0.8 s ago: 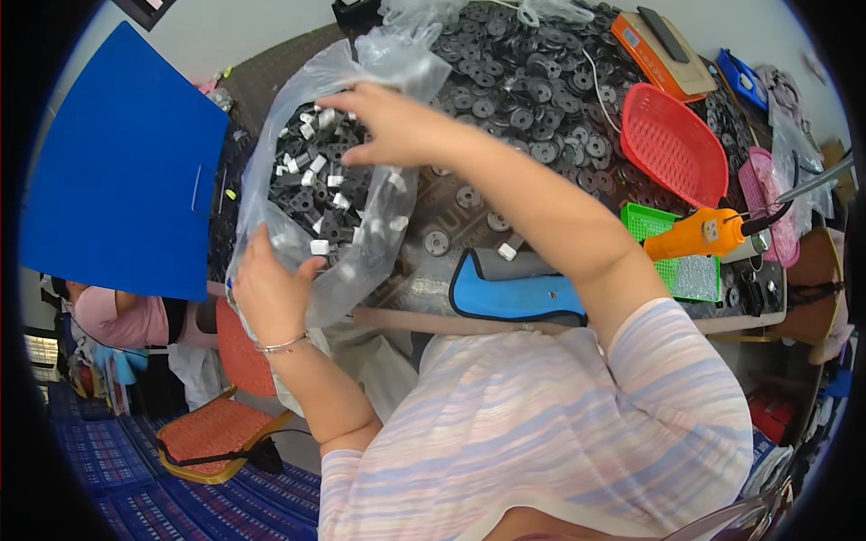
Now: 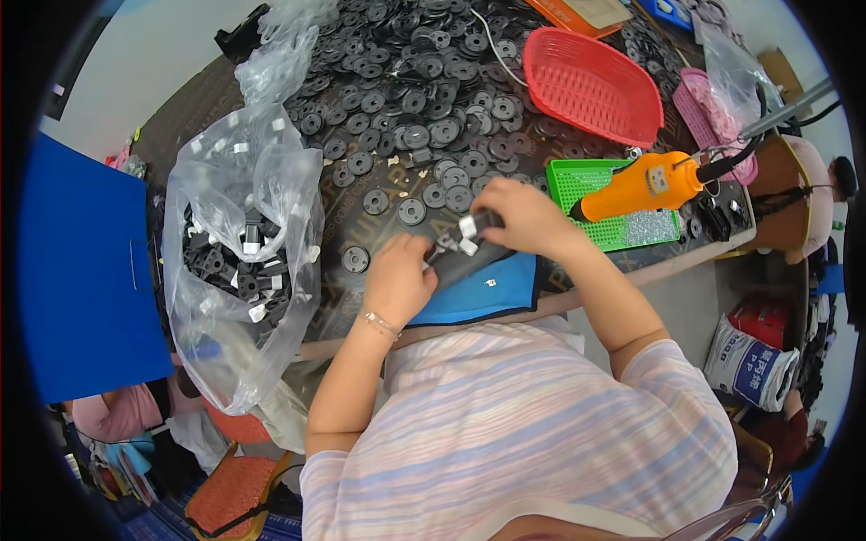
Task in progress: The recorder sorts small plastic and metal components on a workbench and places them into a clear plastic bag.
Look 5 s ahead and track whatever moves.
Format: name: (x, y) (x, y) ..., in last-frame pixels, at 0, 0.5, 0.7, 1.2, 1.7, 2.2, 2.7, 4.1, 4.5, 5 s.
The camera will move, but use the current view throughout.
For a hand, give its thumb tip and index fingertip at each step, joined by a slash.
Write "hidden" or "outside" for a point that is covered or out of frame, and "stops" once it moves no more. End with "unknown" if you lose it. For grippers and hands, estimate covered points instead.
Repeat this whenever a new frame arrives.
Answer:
large clear plastic bag of black and white parts: (244, 257) (240, 236) (245, 211) (243, 229) (237, 242) (231, 246) (236, 233) (156, 230) (158, 206) (149, 185)
handful of black and white plastic parts: (472, 230) (388, 283) (257, 305) hidden hidden hidden hidden hidden hidden hidden
small black part with white end: hidden hidden hidden (421, 136) (449, 119) hidden hidden hidden hidden hidden
small black part with white end: hidden hidden hidden hidden hidden (387, 56) (440, 50) hidden hidden hidden
left hand: (426, 268)/(424, 250) (220, 292)/(213, 275) (222, 279)/(209, 257) (254, 390)/(234, 351) (249, 384)/(219, 406) (259, 380)/(231, 407) (266, 378)/(223, 402) unknown
right hand: (493, 234)/(482, 214) (409, 296)/(388, 276) (287, 319)/(269, 285) (416, 174)/(427, 147) (458, 113)/(445, 111) (284, 142)/(265, 118) (433, 67)/(438, 52) (366, 84)/(366, 56) (385, 78)/(375, 42) (335, 21)/(336, 11)

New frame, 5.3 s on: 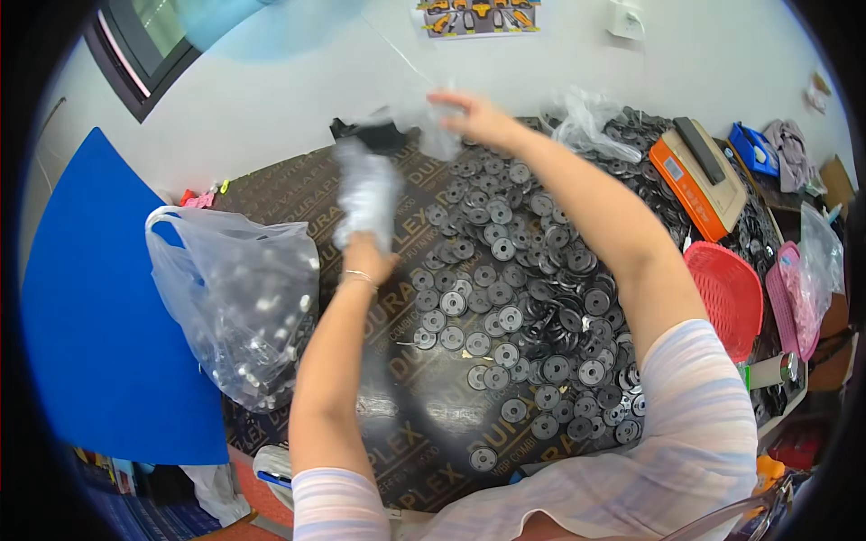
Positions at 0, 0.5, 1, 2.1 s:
small crumpled whitish plastic bag: (365, 196) (323, 190) stops
crumpled clear plastic bag: (424, 124) (375, 239) (351, 268) (350, 270)
left hand: (393, 261)/(365, 231) (347, 250)/(331, 230) (355, 309)/(346, 291) (353, 309)/(344, 292)
right hand: (439, 125)/(429, 100) (443, 349)/(424, 347) (487, 179)/(504, 146) (496, 179)/(507, 165)

